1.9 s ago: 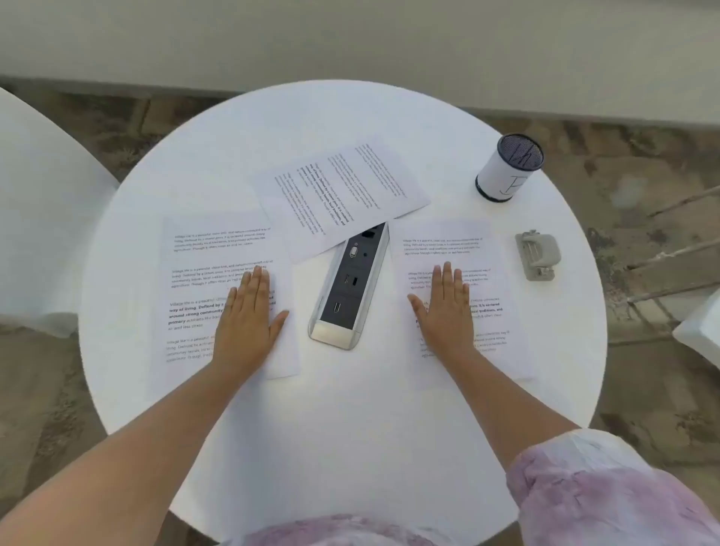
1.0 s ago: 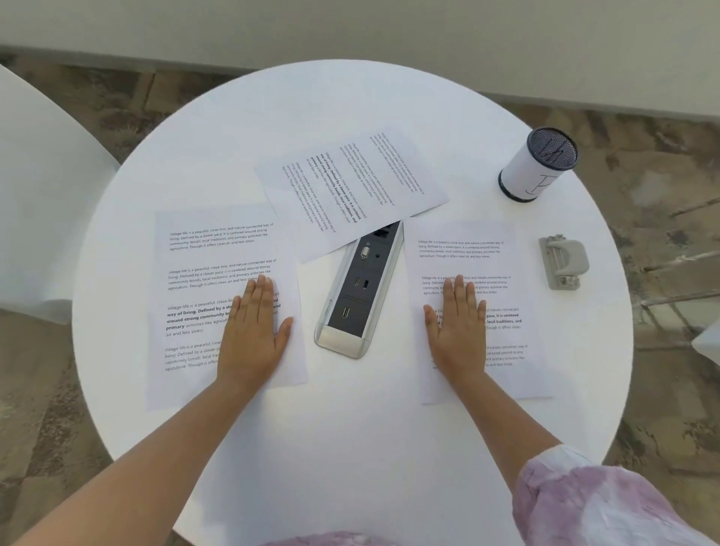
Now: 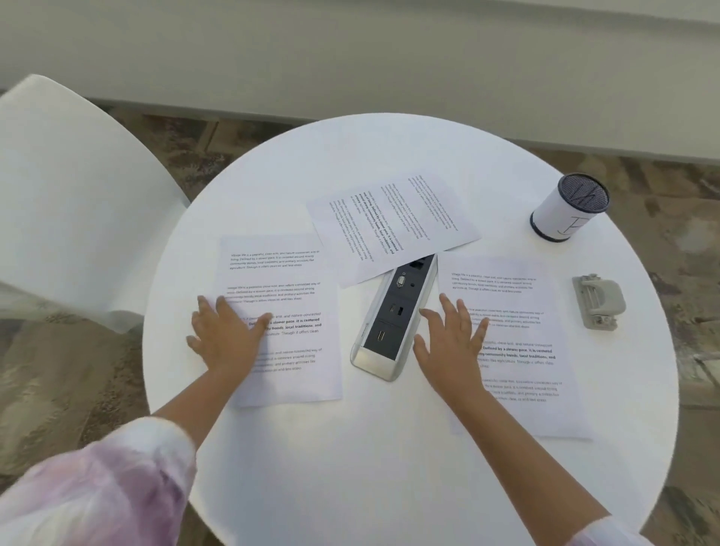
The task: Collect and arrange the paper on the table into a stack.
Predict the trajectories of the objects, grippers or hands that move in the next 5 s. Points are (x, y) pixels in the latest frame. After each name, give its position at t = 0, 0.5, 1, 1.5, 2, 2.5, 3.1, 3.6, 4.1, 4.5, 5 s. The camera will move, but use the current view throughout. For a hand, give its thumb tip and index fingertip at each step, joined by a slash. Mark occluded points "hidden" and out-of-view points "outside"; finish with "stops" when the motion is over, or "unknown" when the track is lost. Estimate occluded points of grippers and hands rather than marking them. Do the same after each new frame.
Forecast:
printed paper sheet: (278, 317) (271, 314) (260, 286) (322, 275) (382, 291) (384, 298) (380, 317) (335, 369) (344, 246) hidden hidden
printed paper sheet: (509, 340) (509, 340) (509, 340) (509, 340) (507, 342) (503, 332) (486, 301) (397, 336) (408, 308) (428, 236) (429, 240)
left hand: (267, 315)/(218, 302) (242, 312)/(198, 300) (197, 283)/(194, 280) (264, 263)/(262, 259) (323, 274)/(322, 272) (327, 280)/(327, 278) (327, 297)/(327, 297) (351, 309)/(353, 305) (354, 284)/(359, 275) (358, 239)/(365, 226) (366, 249)/(373, 235)
right hand: (420, 334)/(424, 309) (420, 331)/(421, 306) (443, 341)/(445, 319) (493, 339)/(523, 320) (511, 341)/(567, 322) (524, 333)/(545, 312) (503, 297)/(522, 279) (419, 320)/(449, 303) (467, 302)/(468, 296) (487, 272)/(493, 255) (491, 267)/(484, 268)

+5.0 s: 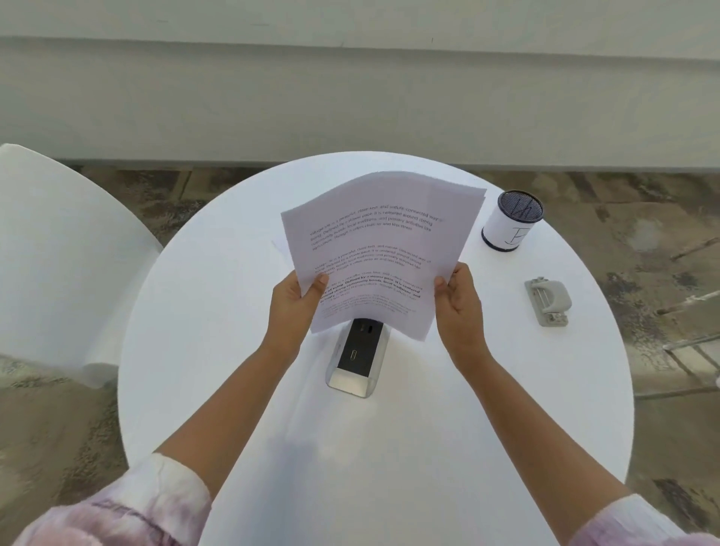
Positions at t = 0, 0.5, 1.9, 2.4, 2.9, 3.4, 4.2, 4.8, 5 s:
printed paper sheet: (377, 259) (366, 270) (320, 298) (324, 306) (340, 316) (330, 336) hidden hidden hidden
printed paper sheet: hidden hidden (376, 230) (387, 227) (425, 179) (409, 264) (364, 334) (367, 238) (368, 226)
left hand: (325, 272)/(329, 259) (316, 284)/(319, 278) (285, 304)/(287, 297) (289, 311)/(289, 304) (304, 322)/(304, 317) (315, 318)/(320, 323) (317, 327)/(320, 321) (321, 258)/(327, 250) (318, 250)/(323, 243)
right hand: (438, 278)/(433, 279) (434, 295)/(426, 296) (413, 245)/(419, 256) (418, 246)/(418, 252) (485, 175)/(478, 173) (477, 209)/(472, 218) (427, 293)/(435, 284) (420, 255)/(422, 244) (423, 255)/(432, 237)

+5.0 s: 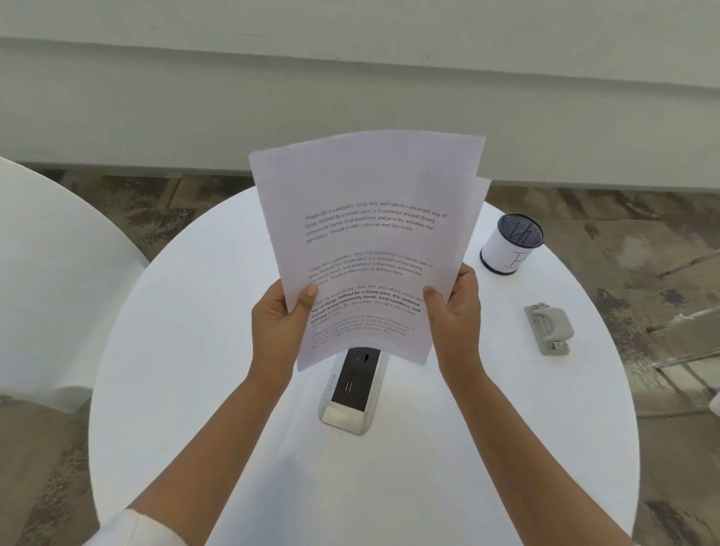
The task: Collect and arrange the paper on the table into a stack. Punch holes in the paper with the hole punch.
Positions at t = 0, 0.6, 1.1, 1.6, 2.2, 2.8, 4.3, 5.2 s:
printed paper sheet: (369, 259) (375, 292) (328, 291) (342, 348) (374, 335) (372, 300) (403, 277) (383, 275)
left hand: (314, 283)/(320, 276) (328, 305)/(332, 296) (306, 309)/(306, 295) (305, 353)/(300, 343) (282, 329)/(278, 331) (280, 304)/(286, 295) (305, 322)/(304, 310) (334, 307)/(334, 294)
right hand: (426, 288)/(437, 270) (429, 307)/(435, 300) (417, 316)/(454, 298) (403, 372)/(401, 357) (442, 346)/(436, 324) (456, 329)/(451, 313) (454, 319)/(452, 297) (441, 307)/(436, 292)

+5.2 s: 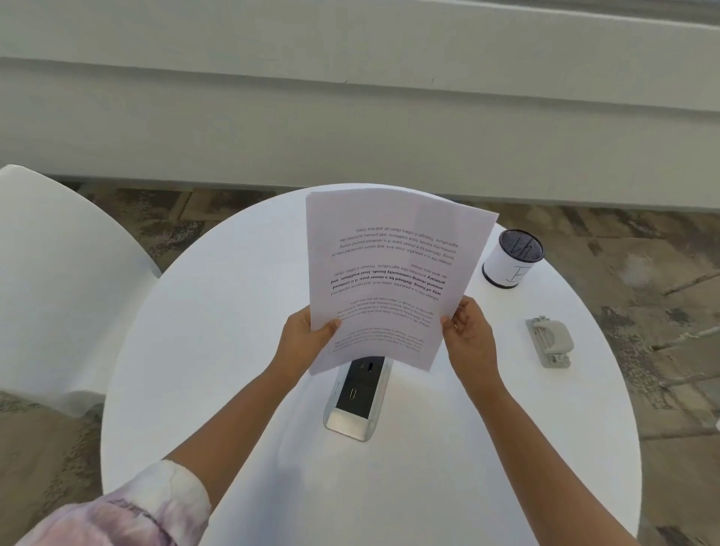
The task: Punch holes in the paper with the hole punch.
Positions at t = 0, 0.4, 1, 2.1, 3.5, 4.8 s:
printed paper sheet: (388, 285) (373, 296) (372, 293) (370, 332) (450, 356) (437, 378)
left hand: (341, 315)/(342, 302) (334, 309)/(337, 298) (280, 301)/(280, 283) (316, 345)/(315, 333) (388, 351)/(396, 368) (398, 371)/(403, 371)
right hand: (443, 317)/(439, 301) (431, 330)/(452, 305) (452, 344)/(452, 323) (449, 344)/(470, 336) (497, 372)/(488, 352) (547, 338)/(551, 346)

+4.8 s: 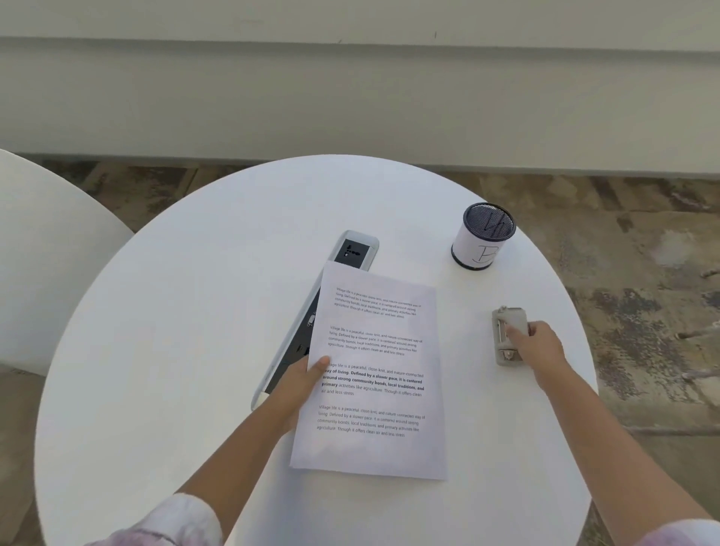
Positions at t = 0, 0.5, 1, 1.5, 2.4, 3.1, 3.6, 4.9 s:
printed paper sheet: (374, 366) (365, 382) (374, 387) (369, 379) (364, 366) (368, 364) (381, 371) (379, 368)
grey hole punch: (511, 335) (466, 352) (452, 370) (466, 370) (468, 371) (458, 375) (449, 367) (449, 370)
left hand: (330, 357)/(339, 357) (322, 372)/(330, 369) (334, 374)/(338, 375) (327, 373)/(332, 368) (323, 367)/(327, 360) (327, 358)/(331, 354) (338, 374)/(343, 364) (338, 370)/(342, 362)
right hand: (508, 327)/(515, 335) (467, 345)/(473, 343) (457, 363)/(451, 358) (473, 363)/(464, 354) (477, 364)/(464, 356) (466, 368)/(452, 357) (458, 363)/(443, 355) (455, 367)/(447, 355)

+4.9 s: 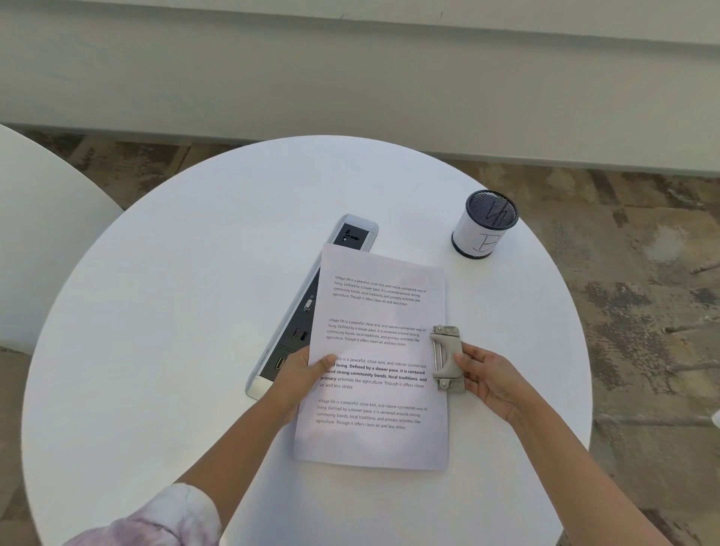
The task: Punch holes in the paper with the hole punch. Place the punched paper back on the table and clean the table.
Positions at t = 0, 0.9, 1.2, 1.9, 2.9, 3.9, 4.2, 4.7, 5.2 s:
printed paper sheet: (377, 355) (371, 352) (360, 341) (341, 343) (331, 339) (304, 284) (312, 271) (286, 268) (234, 223)
grey hole punch: (448, 358) (448, 352) (469, 340) (508, 307) (495, 296) (497, 306) stops
left hand: (335, 356)/(339, 348) (329, 356)/(332, 347) (319, 346)/(323, 338) (300, 347)/(305, 339) (287, 344)/(293, 337) (246, 316)/(250, 301) (254, 309)/(259, 295) (249, 315)/(254, 305) (183, 282)/(177, 272)
right hand: (452, 355)/(444, 343) (456, 347)/(442, 338) (484, 333)/(468, 328) (519, 295)/(517, 296) (482, 300)/(503, 284) (371, 327)/(363, 308) (374, 318)/(369, 309) (366, 327)/(355, 327) (301, 292)/(296, 287)

